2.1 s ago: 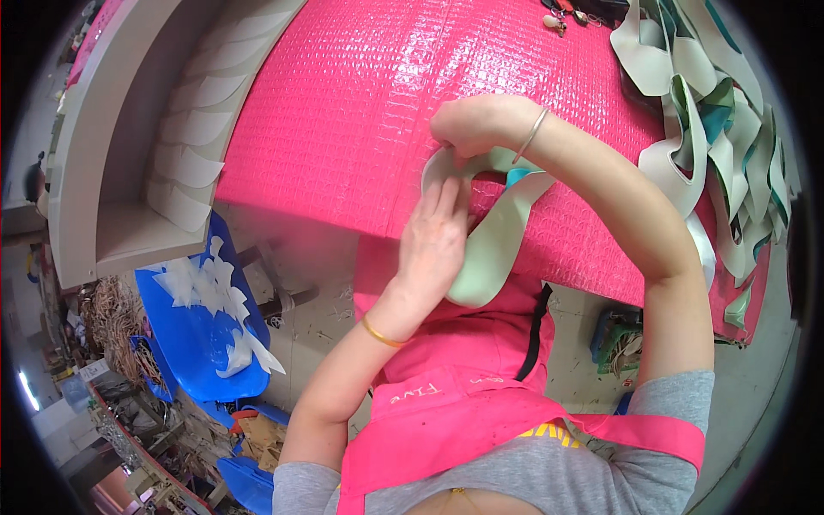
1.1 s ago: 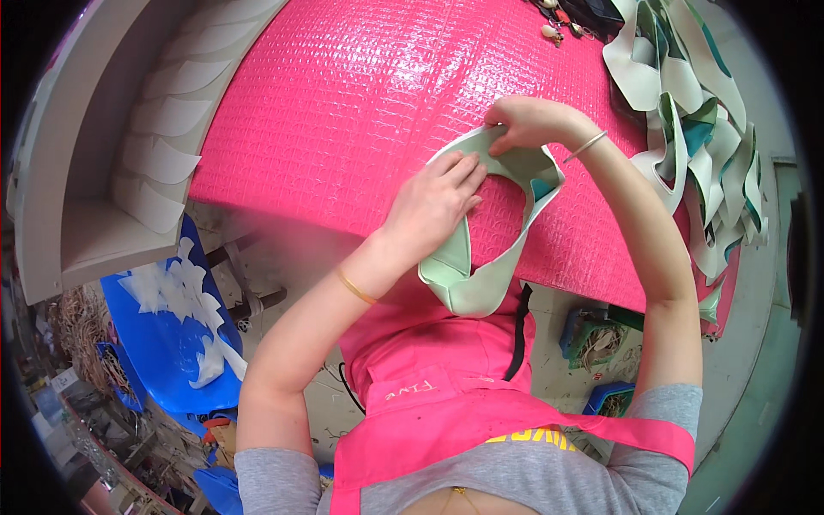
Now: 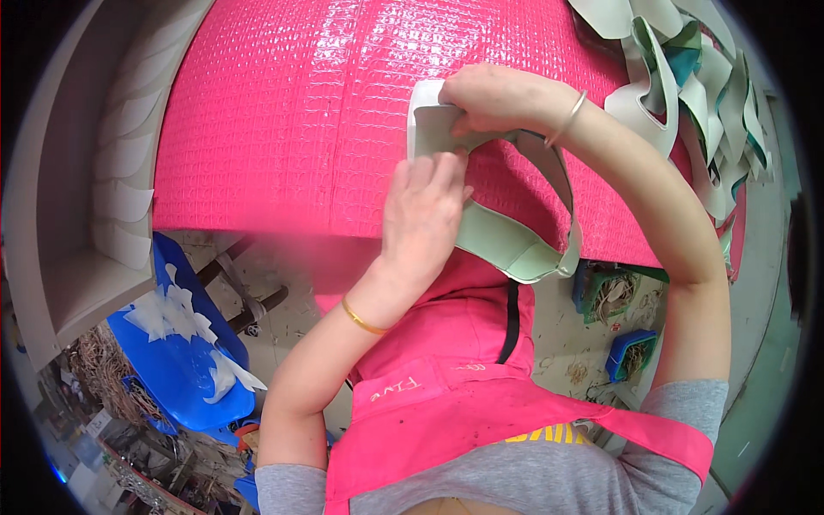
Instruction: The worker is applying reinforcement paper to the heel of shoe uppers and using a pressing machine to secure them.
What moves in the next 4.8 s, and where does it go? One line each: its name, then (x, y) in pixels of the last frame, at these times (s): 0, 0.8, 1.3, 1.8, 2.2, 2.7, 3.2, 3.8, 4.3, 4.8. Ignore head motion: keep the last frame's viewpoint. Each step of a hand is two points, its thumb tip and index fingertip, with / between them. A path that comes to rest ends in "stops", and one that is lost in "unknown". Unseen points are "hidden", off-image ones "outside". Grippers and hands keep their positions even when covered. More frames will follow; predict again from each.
mint green shoe upper: (494, 184) (493, 176) (505, 166) (496, 190) (500, 191) (498, 182) (505, 180) (508, 172) (509, 176) (496, 183)
left hand: (457, 196)/(460, 155) (482, 172)/(483, 139) (491, 163)/(491, 136) (531, 133)/(525, 123) (540, 138)/(536, 119) (479, 200)/(476, 158) (490, 176)/(492, 142) (498, 173)/(504, 138) (511, 179)/(521, 141) (503, 182)/(519, 146)
right hand: (465, 133)/(463, 111) (500, 127)/(496, 104) (536, 148)/(533, 129) (541, 207)/(526, 174) (535, 203)/(521, 173) (508, 131)/(514, 123) (503, 120)/(521, 112) (526, 141)/(529, 109) (557, 175)/(556, 115) (559, 210)/(530, 164)

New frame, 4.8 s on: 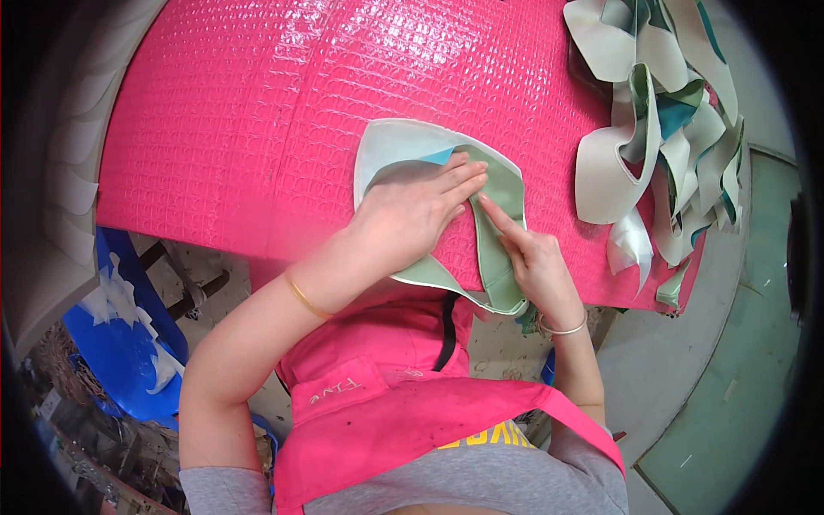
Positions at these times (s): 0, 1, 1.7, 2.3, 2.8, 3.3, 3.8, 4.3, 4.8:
mint green shoe upper: (448, 210) (447, 210) (472, 172) (395, 141) (393, 142) (388, 141) (378, 156) (395, 139) (383, 151)
left hand: (455, 211)/(479, 176) (428, 206)/(442, 164) (430, 331)/(415, 333) (353, 210)/(358, 182) (380, 194)/(369, 162) (358, 210)/(368, 199) (282, 214)/(302, 191) (278, 185)/(288, 173) (296, 210)/(327, 179)
right hand: (509, 244)/(487, 195) (468, 247)/(465, 184) (526, 128)/(505, 94) (420, 215)/(397, 183) (414, 180)/(402, 172) (444, 198)/(406, 169) (407, 272)/(383, 197) (349, 273)/(325, 198) (433, 225)/(408, 178)

